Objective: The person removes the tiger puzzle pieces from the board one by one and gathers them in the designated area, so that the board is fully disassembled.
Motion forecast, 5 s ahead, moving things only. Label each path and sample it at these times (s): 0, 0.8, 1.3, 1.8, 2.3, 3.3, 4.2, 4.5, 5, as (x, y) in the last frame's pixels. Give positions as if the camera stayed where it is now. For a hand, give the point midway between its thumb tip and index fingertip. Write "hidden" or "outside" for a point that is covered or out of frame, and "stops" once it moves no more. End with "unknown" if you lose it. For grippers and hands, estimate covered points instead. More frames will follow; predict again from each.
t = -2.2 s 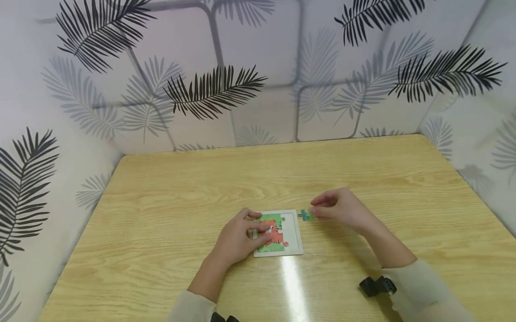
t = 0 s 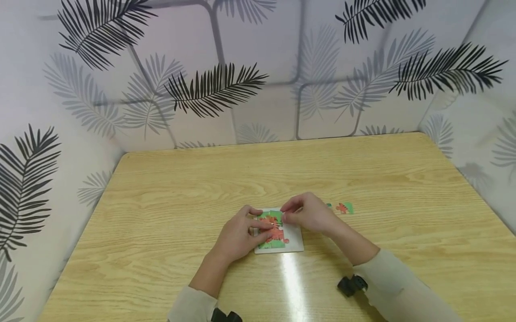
green puzzle piece with orange tiger ear: (275, 216) (281, 217) (292, 220) (302, 216) (310, 222) (311, 224) (310, 226) stops
right hand: (282, 211) (286, 210) (297, 212) (304, 210) (311, 215) (312, 219) (310, 220) (305, 220) (293, 219)

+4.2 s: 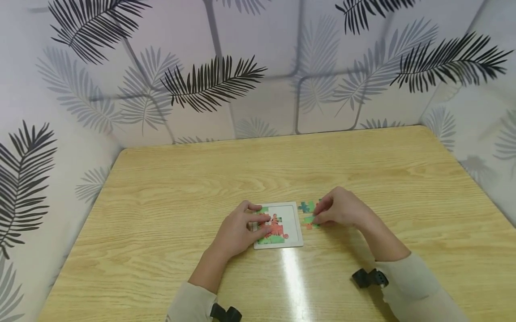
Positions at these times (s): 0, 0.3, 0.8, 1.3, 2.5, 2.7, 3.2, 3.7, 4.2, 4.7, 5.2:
orange tiger body puzzle piece: (275, 223) (275, 223) (275, 223) (275, 223) (275, 221) (275, 221) (275, 222) (280, 225) (287, 222) (297, 218) (305, 219)
right hand: (310, 216) (304, 215) (293, 215) (285, 212) (278, 214) (278, 213) (278, 212) (283, 216) (290, 212) (299, 210) (305, 210)

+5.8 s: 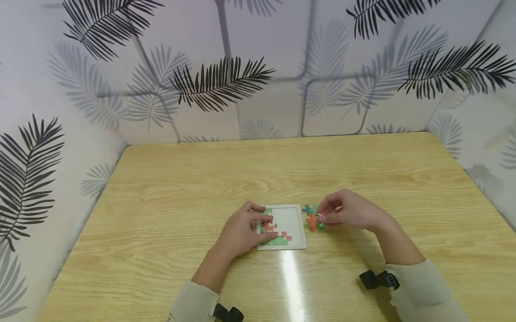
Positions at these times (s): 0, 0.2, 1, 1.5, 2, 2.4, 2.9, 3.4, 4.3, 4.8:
orange tiger body puzzle piece: (316, 222) (319, 221) (330, 219) (336, 220) stops
right hand: (315, 213) (319, 213) (329, 212) (333, 211) (335, 215) (336, 215) (335, 216) (332, 213) (313, 215) (306, 220)

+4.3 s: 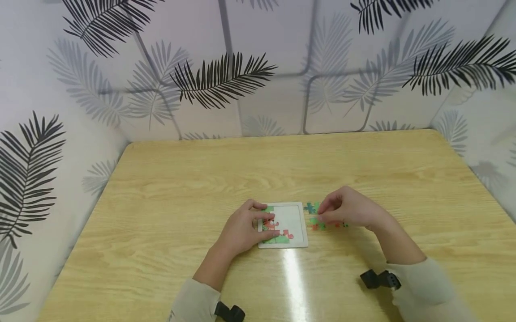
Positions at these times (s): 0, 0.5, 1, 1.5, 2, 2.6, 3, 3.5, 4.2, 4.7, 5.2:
green puzzle piece with orange tiger legs: (282, 237) (282, 237) (282, 237) (282, 237) (282, 237) (281, 238) (284, 236) (293, 238) (308, 226) (319, 219) (326, 216)
right hand: (315, 214) (309, 219) (303, 221) (294, 226) (288, 228) (285, 226) (288, 227) (295, 226) (310, 216) (322, 209) (327, 207)

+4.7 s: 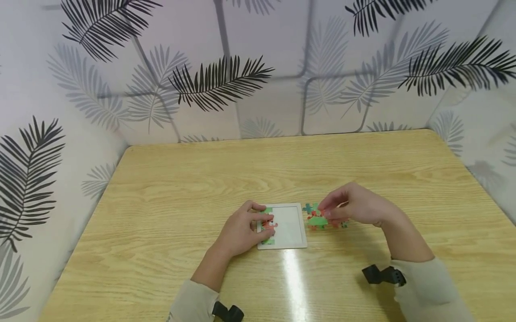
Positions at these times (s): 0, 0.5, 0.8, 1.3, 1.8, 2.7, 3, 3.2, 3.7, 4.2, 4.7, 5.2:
green puzzle piece with orange tiger legs: (318, 219) (324, 216) (329, 213) (339, 210) (348, 211) (361, 216) (363, 218) (363, 218) (363, 220) stops
right hand: (319, 210) (325, 208) (328, 207) (337, 204) (343, 204) (355, 209) (356, 211) (356, 212) (354, 213) (351, 211) (335, 205) (319, 205)

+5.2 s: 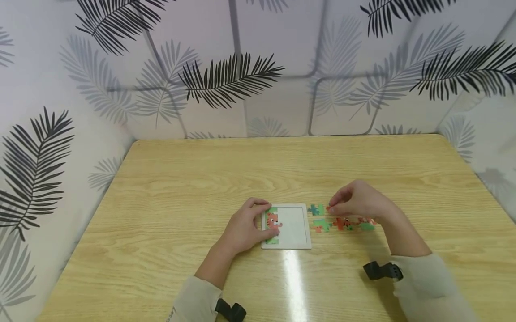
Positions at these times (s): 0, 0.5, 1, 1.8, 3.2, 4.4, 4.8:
right hand: (325, 206) (311, 206) (302, 208) (284, 209) (274, 208) (270, 203) (272, 201)

